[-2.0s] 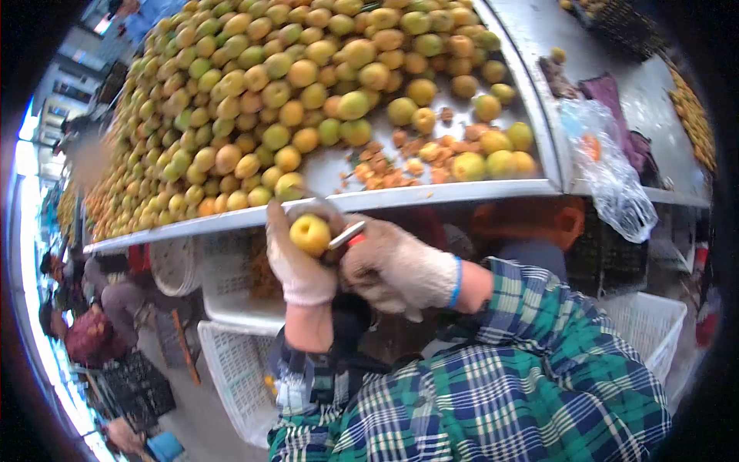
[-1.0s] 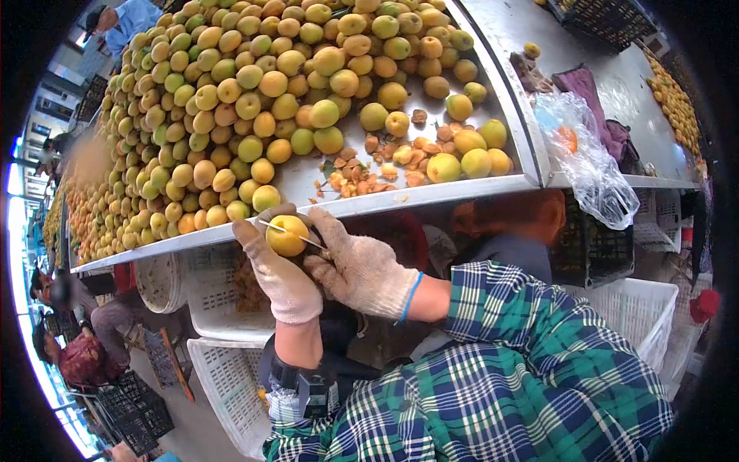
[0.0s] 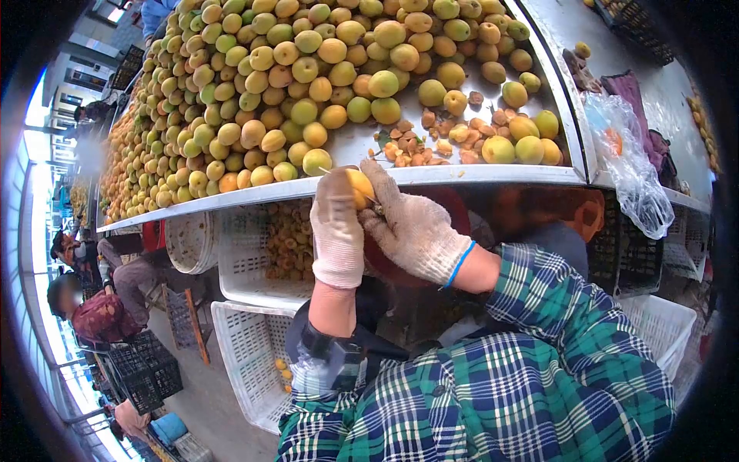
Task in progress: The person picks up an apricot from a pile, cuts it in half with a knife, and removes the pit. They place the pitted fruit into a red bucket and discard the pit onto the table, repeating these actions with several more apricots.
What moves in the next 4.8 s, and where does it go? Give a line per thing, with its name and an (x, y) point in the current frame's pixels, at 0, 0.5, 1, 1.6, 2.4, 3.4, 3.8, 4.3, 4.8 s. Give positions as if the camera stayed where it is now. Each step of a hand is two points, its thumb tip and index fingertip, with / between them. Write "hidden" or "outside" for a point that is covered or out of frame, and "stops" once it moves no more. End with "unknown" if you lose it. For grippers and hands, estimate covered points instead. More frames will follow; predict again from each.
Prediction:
red-handled curved knife: (369, 201) (374, 202) (369, 209) (375, 217) (393, 215) (411, 234) (389, 219) (351, 204) (347, 190)
yellow apricot: (356, 188) (357, 188) (355, 199) (381, 205) (387, 200) (390, 228) (364, 210) (383, 213) (382, 205)
left hand: (337, 175)/(347, 172) (324, 172)/(359, 168) (340, 180)/(365, 183) (411, 213)/(381, 198) (393, 208)/(386, 183) (420, 235)/(391, 198) (356, 214)/(357, 172) (407, 211)/(386, 197) (416, 213)/(381, 175)
right hand: (368, 218)/(375, 163) (372, 218)/(377, 163) (376, 222)/(369, 166) (392, 225)/(392, 202) (398, 219)/(391, 190) (400, 244)/(388, 222) (392, 232)/(382, 204) (393, 222)/(390, 200) (390, 215)/(390, 194)

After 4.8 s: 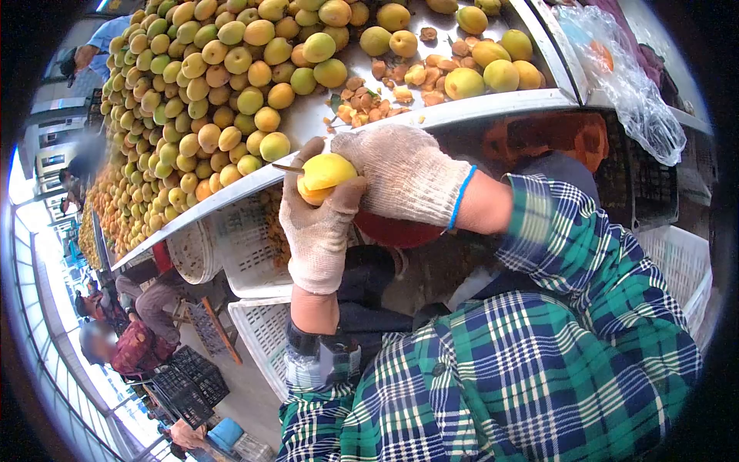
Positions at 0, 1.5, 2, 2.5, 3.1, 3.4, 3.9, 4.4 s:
red-handled curved knife: (296, 170) (327, 172) (346, 165) (377, 174) (376, 193) (386, 203) (392, 218) (381, 168)
yellow apricot: (327, 178) (334, 175) (308, 156) (341, 185) (335, 189) (349, 192) (345, 204) (362, 200)
left hand: (363, 179)/(323, 146) (358, 175)/(320, 154) (312, 157)/(291, 146) (372, 196)/(328, 153) (329, 188)/(332, 166) (311, 182)/(338, 170) (396, 213)/(356, 168) (321, 165)/(359, 169)
right hand: (348, 185)/(345, 162) (342, 201)/(344, 196) (356, 180)/(355, 174) (333, 162)/(342, 184) (338, 156)/(331, 176) (337, 165)/(331, 182) (347, 193)/(336, 201) (352, 188)/(339, 181)

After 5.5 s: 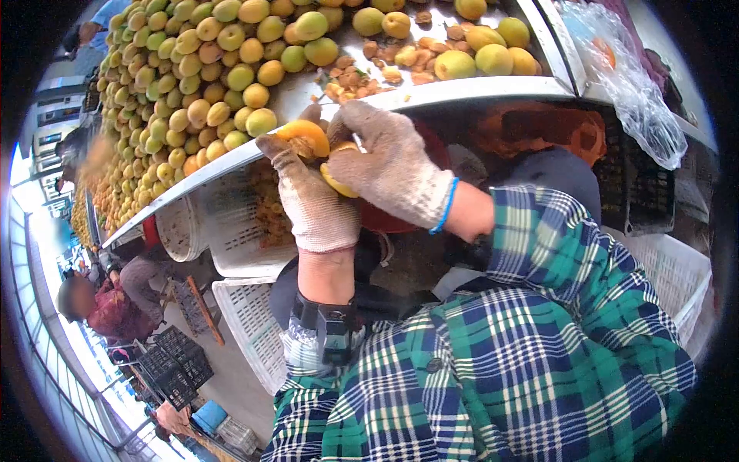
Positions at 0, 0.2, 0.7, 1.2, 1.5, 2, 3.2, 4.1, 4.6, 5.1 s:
red-handled curved knife: (359, 141) (377, 111) (392, 87) (413, 57) (425, 53) outside (366, 70) (456, 17) outside (391, 17)
yellow apricot: (319, 152) (323, 154) (325, 173) (362, 182) (374, 172) (384, 167) (375, 171) (390, 174) (395, 185) (400, 199)
apricot pit: (301, 146) (296, 152) (304, 154) (348, 163) (363, 154) (374, 157) (373, 150) (383, 158) (386, 166) (388, 174)
left hand: (256, 143)/(317, 114) (260, 150)/(307, 123) (275, 145)/(312, 125) (324, 137)/(363, 129) (323, 129)/(378, 124) (328, 128)/(385, 118) (356, 143)/(378, 133) (358, 130)/(401, 127) (362, 135)/(394, 157) (400, 184)/(394, 151)
right hand: (334, 156)/(337, 137) (343, 137)/(345, 129) (320, 128)/(325, 116) outside outside outside (344, 83)/(351, 80) outside (392, 41)/(363, 47) (342, 82)/(324, 53)

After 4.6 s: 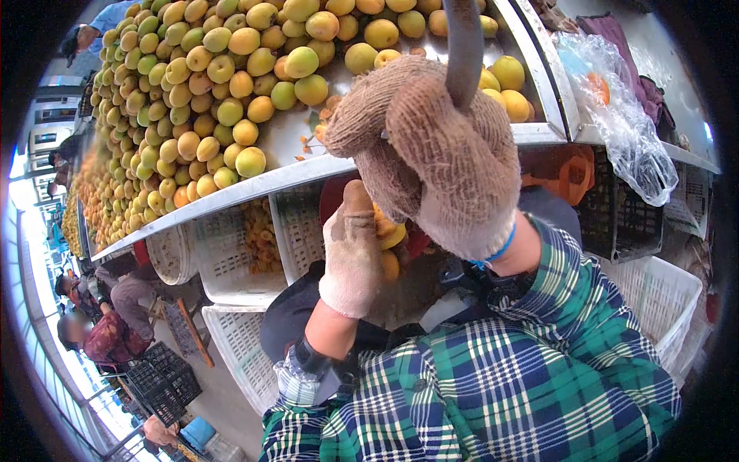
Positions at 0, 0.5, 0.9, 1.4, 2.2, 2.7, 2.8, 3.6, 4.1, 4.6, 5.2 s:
red-handled curved knife: (462, 81) (399, 98) (421, 104) (421, 104) (441, 91) (390, 141) (382, 150) (437, 98) (354, 229) (338, 193) hidden
yellow apricot: (389, 238) (392, 246) (390, 240) (382, 245) (375, 225) (388, 251) (389, 253) (343, 221) (293, 210) (306, 201) (272, 228)
apricot pit: (380, 219) (382, 227) (384, 233) (376, 240) (376, 211) (385, 239) (386, 241) (344, 213) hidden hidden (304, 228)
left hand: (359, 193)/(387, 207) (392, 231)/(387, 200) (369, 185)/(393, 193) (346, 184)/(396, 219) (336, 182)/(388, 183) (352, 194)/(395, 198) (361, 200)/(399, 205) (281, 193)/(356, 189) (287, 223)/(306, 180) (289, 204)/(312, 191) (209, 208)/(262, 192)
right hand: (403, 146)/(372, 142) (346, 167)/(329, 134) (391, 112)/(377, 85) (436, 38)/(400, 76) (467, 18)/(414, 50) (369, 151)/(336, 119) (377, 165)/(340, 116) (412, 59)/(385, 100) (305, 200)/(325, 234) (310, 211)/(312, 228) (310, 240)/(308, 226)

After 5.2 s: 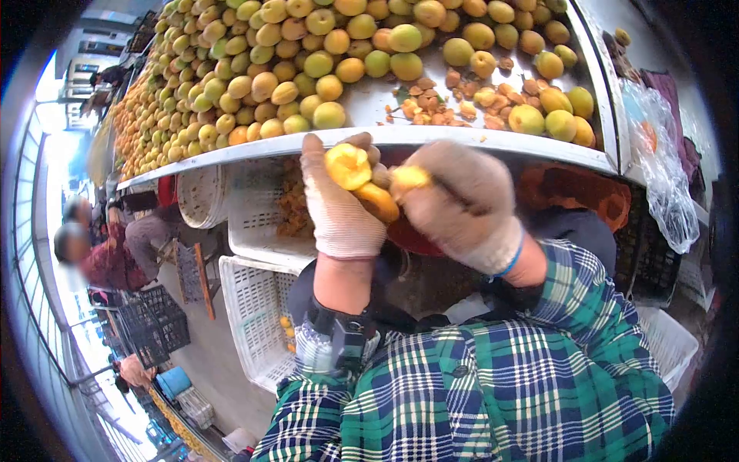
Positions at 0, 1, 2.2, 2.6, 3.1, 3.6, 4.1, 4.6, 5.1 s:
red-handled curved knife: hidden (418, 153) (484, 95) (429, 263) (386, 336) (380, 336) (392, 316) (377, 325) (377, 322)
small yellow apricot: hidden hidden (412, 120) (378, 264) (339, 345) (350, 339) (360, 339) (333, 289) (333, 294)
left hand: (296, 139)/(355, 139) (255, 159)/(267, 150) (446, 126)/(418, 94) (413, 281)/(380, 211) (325, 372)/(363, 297) (314, 347)/(367, 310) (330, 344)/(367, 313) (284, 277)/(334, 265) (281, 285)/(342, 270)
right hand: (412, 190)/(414, 177) (439, 173)/(423, 139) (483, 117)/(477, 87) (428, 285)/(416, 235) (386, 348)/(373, 311) (379, 349)/(372, 311) (379, 331)/(383, 297) (363, 345)/(372, 287) (365, 345)/(388, 280)

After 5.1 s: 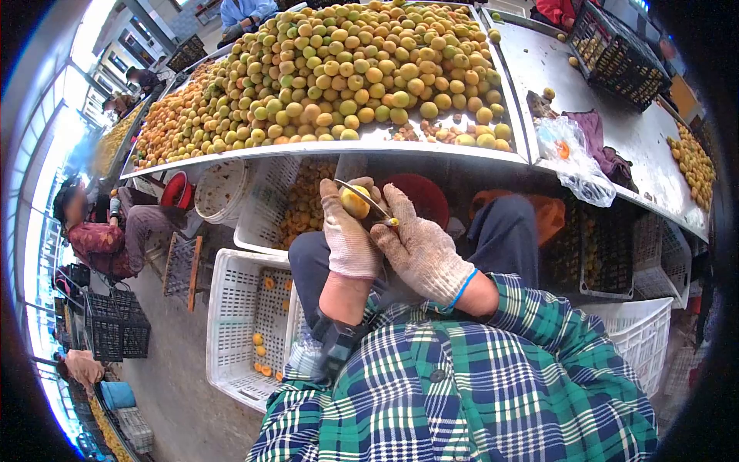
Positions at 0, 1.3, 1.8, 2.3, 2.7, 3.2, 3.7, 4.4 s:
red-handled curved knife: (386, 216) (391, 209) (393, 211) (394, 206) (405, 225) (414, 223) (425, 221) (454, 210)
small yellow apricot: (354, 201) (373, 192) (375, 194) (387, 192) (396, 196) (414, 214) (416, 219) (411, 206)
left hand: (321, 184)/(365, 182) (355, 185)/(375, 184) (355, 180)/(384, 185) (384, 176)/(386, 181) (420, 188)/(411, 193) (441, 223)/(422, 209) (425, 224)/(419, 201) (408, 207)/(414, 199)
right hand: (376, 229)/(395, 187) (387, 220)/(400, 190) (391, 227)/(404, 188) (393, 225)/(409, 180) (405, 230)/(413, 207) (409, 236)/(410, 216) (409, 251)/(405, 238) (432, 195)/(428, 208)

